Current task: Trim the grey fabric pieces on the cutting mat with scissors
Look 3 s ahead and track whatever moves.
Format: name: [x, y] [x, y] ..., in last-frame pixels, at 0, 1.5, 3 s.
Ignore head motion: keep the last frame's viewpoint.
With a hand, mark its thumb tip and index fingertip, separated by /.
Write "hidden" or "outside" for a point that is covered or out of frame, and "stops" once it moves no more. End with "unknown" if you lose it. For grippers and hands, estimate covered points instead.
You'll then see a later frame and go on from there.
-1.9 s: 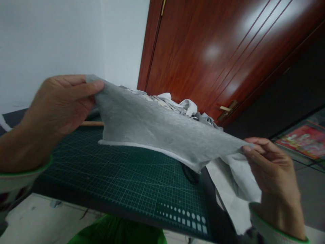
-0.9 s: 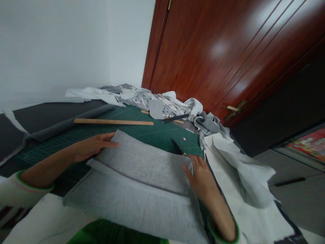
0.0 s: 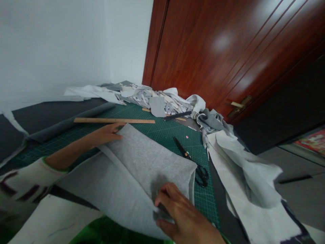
light grey fabric piece: [135, 180] [135, 187] [141, 169]
left hand: [127, 134]/[124, 122] [127, 146]/[132, 141] [137, 139]/[137, 134]
right hand: [164, 226]/[155, 210] [179, 160]/[176, 161] [160, 188]/[155, 185]

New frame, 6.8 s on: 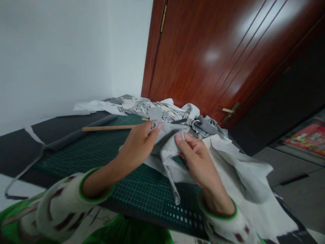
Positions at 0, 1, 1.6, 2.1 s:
light grey fabric piece: [167, 149] [159, 158] [193, 176] [158, 173]
right hand: [176, 136]/[175, 148] [202, 159]/[208, 166] [207, 136]/[204, 143] [190, 197]/[190, 199]

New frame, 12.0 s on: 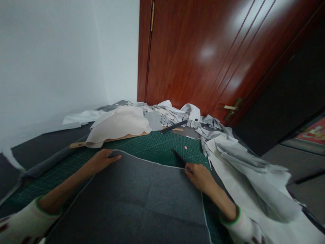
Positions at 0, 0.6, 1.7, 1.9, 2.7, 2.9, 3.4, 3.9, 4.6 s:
dark grey fabric piece with white edging: [140, 203] [141, 198] [134, 194] [134, 193] [133, 191] [134, 190] [137, 190] [133, 192] [133, 192]
left hand: [124, 157]/[120, 163] [126, 146]/[125, 148] [114, 142]/[112, 147] [112, 142]/[111, 147] [108, 141]/[107, 144] [108, 141]/[107, 145] [122, 151]/[124, 144] [134, 177]/[138, 156] [134, 177]/[138, 156]
right hand: [187, 170]/[185, 172] [191, 170]/[190, 169] [172, 190]/[176, 171] [173, 185]/[176, 168] [169, 176]/[175, 162] [170, 176]/[177, 161] [155, 150]/[155, 147] [136, 140]/[133, 136] [135, 136]/[134, 136]

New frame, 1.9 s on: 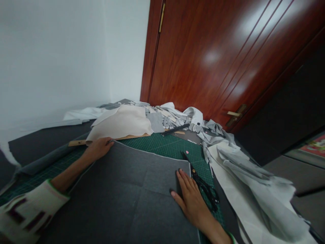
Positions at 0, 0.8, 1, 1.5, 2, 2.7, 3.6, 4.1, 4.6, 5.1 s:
beige fabric piece: [122, 123] [122, 123] [122, 123] [122, 123] [122, 123] [118, 126] [113, 122] [115, 124] stops
wooden ruler: [113, 139] [113, 139] [113, 139] [113, 139] [113, 139] [113, 139] [113, 139] [112, 143] [125, 135] [143, 159]
left hand: [113, 142]/[111, 146] [108, 140]/[107, 143] [108, 141]/[107, 145] [122, 152]/[124, 145] [133, 180]/[138, 158] [133, 181]/[139, 158] [132, 182]/[138, 159] [132, 181]/[138, 158] [132, 178]/[138, 158] [126, 167]/[130, 156]
right hand: [173, 191]/[177, 173] [169, 181]/[176, 166] [170, 181]/[178, 166] [157, 153]/[156, 149] [137, 141]/[134, 136] [137, 137]/[135, 137] [128, 139]/[128, 133] [135, 145]/[138, 141] [157, 141]/[160, 141] [172, 173]/[172, 171]

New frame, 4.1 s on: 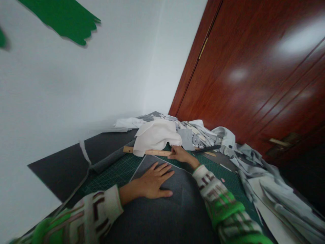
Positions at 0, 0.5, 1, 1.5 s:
wooden ruler: [155, 152] [172, 149] [192, 178] [178, 173]
left hand: [172, 196]/[174, 173] [172, 194]/[174, 172] [165, 180]/[166, 168] [172, 192]/[180, 173]
right hand: [168, 158]/[171, 154] [194, 158]/[197, 159] [217, 201]/[213, 197] [191, 185]/[186, 179]

